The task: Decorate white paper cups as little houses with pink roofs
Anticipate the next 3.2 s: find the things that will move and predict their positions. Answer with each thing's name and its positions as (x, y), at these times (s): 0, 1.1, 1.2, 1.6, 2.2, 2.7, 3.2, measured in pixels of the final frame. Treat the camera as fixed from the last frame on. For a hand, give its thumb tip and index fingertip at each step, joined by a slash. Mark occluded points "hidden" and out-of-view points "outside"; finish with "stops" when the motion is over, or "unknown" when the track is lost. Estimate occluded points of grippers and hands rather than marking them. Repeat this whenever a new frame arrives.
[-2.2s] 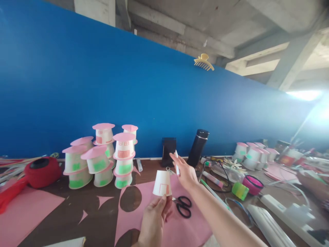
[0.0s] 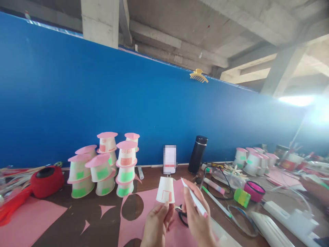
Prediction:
white marker with a pink end: (195, 199) (189, 206) (190, 206) (190, 205) (189, 205) (190, 205) (187, 205)
right hand: (187, 191)/(184, 182) (178, 201)/(176, 200) (178, 200)/(176, 200) (179, 200)/(177, 199) (178, 200)/(177, 198) (177, 200)/(177, 202) (177, 201)/(176, 208)

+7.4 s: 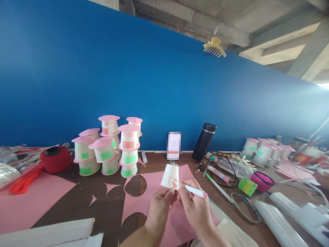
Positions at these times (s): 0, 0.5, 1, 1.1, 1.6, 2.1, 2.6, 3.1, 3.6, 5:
left hand: (175, 187)/(177, 199) (176, 187)/(179, 197) (176, 187)/(178, 197) (176, 187)/(178, 197) (176, 186)/(178, 198) (176, 187)/(179, 196) (176, 187)/(178, 199) (175, 186)/(180, 192) (176, 186)/(179, 193) (176, 187)/(179, 195)
right hand: (180, 185)/(180, 189) (182, 184)/(179, 185) (179, 187)/(181, 197) (179, 187)/(182, 197) (179, 185)/(180, 189) (181, 184)/(180, 187) (178, 186)/(181, 195) (179, 184)/(180, 191) (179, 185)/(182, 195) (179, 186)/(181, 195)

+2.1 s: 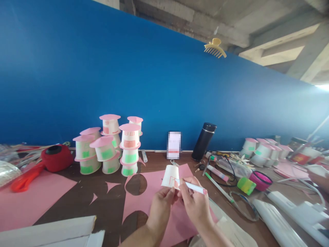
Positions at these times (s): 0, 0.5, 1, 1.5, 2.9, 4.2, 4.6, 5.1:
right hand: (181, 182)/(181, 186) (179, 185)/(181, 193) (179, 183)/(180, 190) (179, 184)/(182, 193) (180, 185)/(181, 193) stops

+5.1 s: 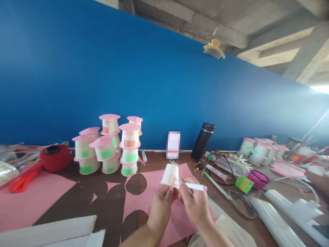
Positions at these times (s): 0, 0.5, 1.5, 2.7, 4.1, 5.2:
left hand: (177, 184)/(178, 194) (177, 184)/(180, 193) (177, 184)/(181, 193) (178, 185)/(181, 188) (171, 179)/(174, 183) (174, 183)/(175, 185)

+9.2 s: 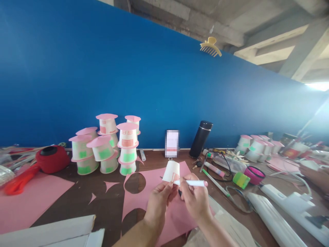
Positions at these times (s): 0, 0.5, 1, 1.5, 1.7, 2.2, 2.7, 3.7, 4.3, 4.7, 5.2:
right hand: (180, 179)/(182, 188) (180, 178)/(182, 187) (180, 178)/(182, 187) (180, 178)/(182, 187) (180, 178)/(182, 186) (181, 177)/(182, 184) (182, 176)/(182, 181) (182, 177)/(183, 181) (182, 176)/(183, 183) stops

